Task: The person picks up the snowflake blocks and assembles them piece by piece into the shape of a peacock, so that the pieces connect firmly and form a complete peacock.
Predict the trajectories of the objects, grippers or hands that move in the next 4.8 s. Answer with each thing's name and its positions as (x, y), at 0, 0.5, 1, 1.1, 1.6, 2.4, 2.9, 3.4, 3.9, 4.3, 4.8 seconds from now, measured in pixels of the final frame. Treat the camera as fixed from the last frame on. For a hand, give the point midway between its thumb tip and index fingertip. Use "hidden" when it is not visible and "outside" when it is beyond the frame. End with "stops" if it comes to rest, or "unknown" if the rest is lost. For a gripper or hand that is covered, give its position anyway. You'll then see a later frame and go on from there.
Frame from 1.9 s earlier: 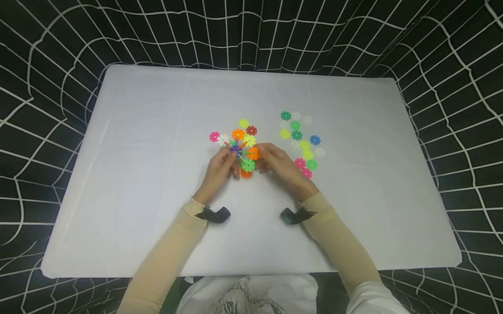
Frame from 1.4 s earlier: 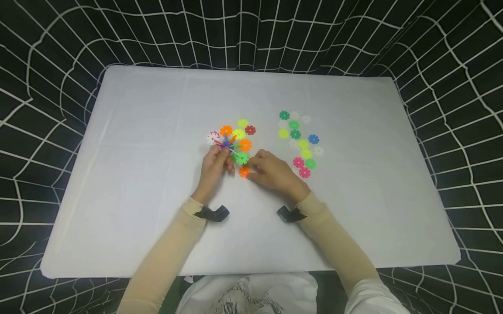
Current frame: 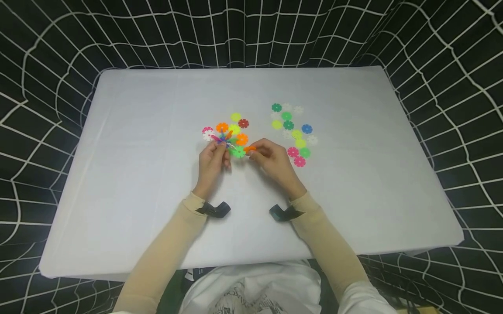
multicolored snowflake block assembly: (228, 140) (228, 140) (215, 132) (214, 133) (215, 133) (222, 137) (222, 137) (223, 138) (231, 142) (234, 144) (235, 145)
orange snowflake block: (251, 149) (251, 149) (238, 136) (238, 136) (239, 137) (244, 141) (244, 143) (245, 145) (251, 151) (253, 154) (255, 154)
light green snowflake block: hidden hidden (231, 150) (231, 149) (243, 148) (246, 147) (244, 151) (244, 152) (250, 158) stops
pink snowflake block: (293, 152) (293, 152) (293, 152) (293, 152) (293, 152) (293, 152) (293, 152) (292, 151) (290, 150) (266, 142) (258, 147)
left hand: (229, 149) (230, 147) (220, 141) (219, 141) (221, 142) (227, 147) (225, 145) (225, 146) (231, 149) (232, 151) (234, 152)
right hand: (254, 153) (253, 153) (241, 152) (241, 155) (250, 151) (253, 151) (251, 154) (295, 143) (297, 149) (271, 144) (262, 147)

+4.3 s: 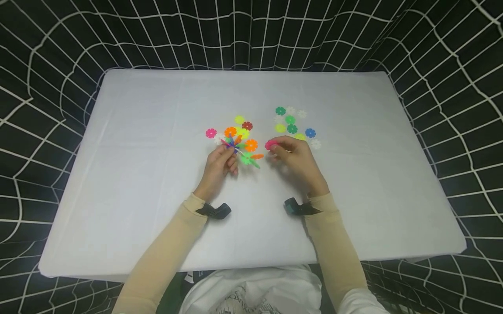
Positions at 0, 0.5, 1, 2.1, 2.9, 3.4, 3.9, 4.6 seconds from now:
pink snowflake block: (270, 145) (263, 149) (262, 147) (262, 149) (258, 153) (260, 156) stops
yellow snowflake block: (304, 147) (304, 147) (304, 147) (304, 147) (304, 147) (304, 147) (280, 149) (266, 150)
right hand: (275, 147) (267, 150) (266, 149) (267, 152) (295, 142) (312, 150) (288, 147) (273, 152)

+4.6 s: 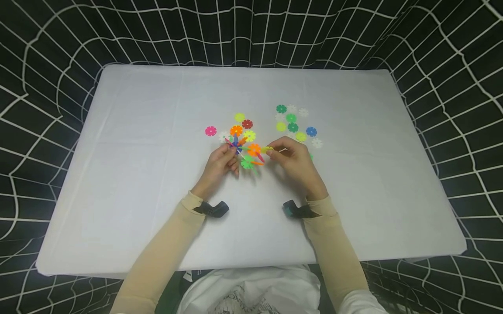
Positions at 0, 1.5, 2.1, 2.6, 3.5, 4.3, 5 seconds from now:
light green snowflake block: hidden (308, 157) (308, 157) (307, 157) (306, 157) (277, 146) (269, 151)
right hand: (273, 151) (270, 154) (267, 154) (288, 147) (308, 154) (282, 144) (273, 151)

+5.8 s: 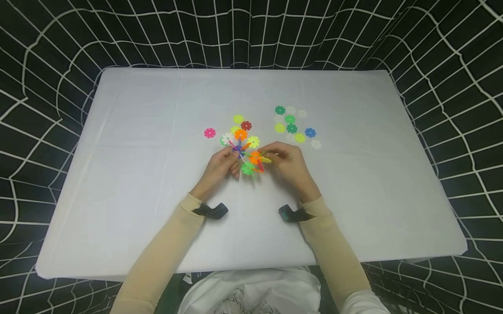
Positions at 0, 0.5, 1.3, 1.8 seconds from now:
right hand: (267, 152) (263, 152) (289, 155) (292, 164)

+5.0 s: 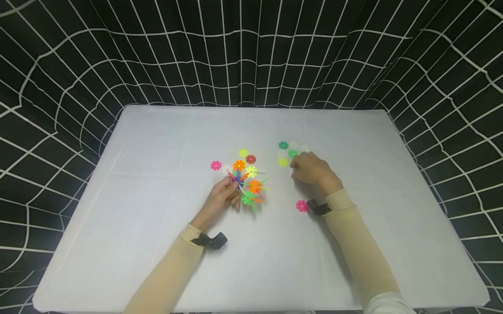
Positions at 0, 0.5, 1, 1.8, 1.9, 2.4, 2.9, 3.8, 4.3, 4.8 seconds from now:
orange snowflake block: (258, 201) (257, 199) (259, 205) (254, 204) (250, 203) (251, 203) (251, 206) stops
yellow snowflake block: (266, 188) (265, 188) (266, 193) (264, 193) (261, 192) (260, 194) (261, 197) stops
light green snowflake block: (264, 181) (263, 180) (266, 184) (263, 185) (263, 185) (261, 185) (262, 188) stops
white snowflake block: (262, 173) (261, 172) (265, 177) (263, 179) (262, 179) (261, 181) (263, 183) stops
white snowflake block: hidden (273, 159) (265, 166) (262, 173) (261, 173) (262, 173) (263, 175) stops
dark green snowflake block: hidden hidden hidden (296, 163) (296, 163) (296, 163) (295, 163) (264, 167) (259, 174) (260, 172)
right hand: (298, 170) (276, 162) (270, 168) (265, 174) (265, 175) (295, 155) (302, 164) (269, 168) (264, 176) (268, 168)

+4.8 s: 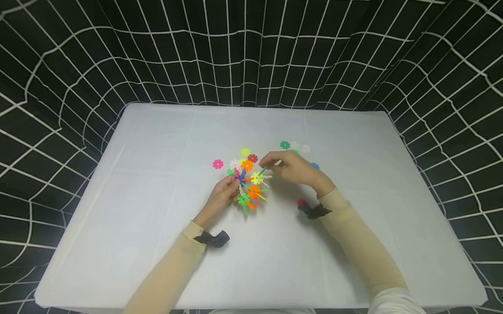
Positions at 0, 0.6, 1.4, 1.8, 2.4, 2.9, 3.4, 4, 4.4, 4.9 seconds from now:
multicolored snowflake block assembly: (248, 183) (249, 182) (248, 183) (249, 184) (251, 186) (252, 189) (253, 193) (252, 189) (250, 189) (252, 193)
orange snowflake block: (251, 206) (256, 203) (255, 204) (255, 205) (255, 208) (253, 212) (256, 215) (254, 211) (246, 209) (247, 214)
light green snowflake block: (245, 210) (250, 208) (249, 208) (248, 209) (248, 212) (246, 216) (249, 220) (248, 214) (239, 212) (240, 216)
yellow snowflake block: (263, 198) (264, 193) (265, 194) (265, 196) (265, 200) (264, 205) (266, 208) (265, 202) (259, 204) (260, 210)
light green snowflake block: (265, 190) (265, 185) (266, 186) (267, 188) (267, 193) (268, 197) (269, 201) (268, 196) (262, 198) (264, 204)
white snowflake block: (266, 184) hidden hidden (267, 184) (268, 187) (268, 192) (270, 195) hidden hidden hidden
white snowflake block: (267, 177) (266, 172) (268, 175) (268, 176) (270, 179) (271, 184) (273, 188) (270, 183) (268, 187) (272, 194)
dark green snowflake block: (263, 171) (261, 166) (262, 168) (265, 169) (266, 173) (266, 177) (268, 181) hidden hidden hidden
yellow snowflake block: (285, 161) (285, 161) (280, 163) (261, 159) (258, 162) (259, 168) (258, 169) (259, 168) hidden hidden
left hand: (241, 186) (243, 186) (243, 186) (243, 187) (244, 188) (246, 191) (249, 195) (247, 190) (244, 184) (248, 189)
right hand: (270, 167) (294, 148) (286, 163) (270, 158) (264, 163) (265, 167) (264, 169) (265, 169) (265, 171) (250, 177)

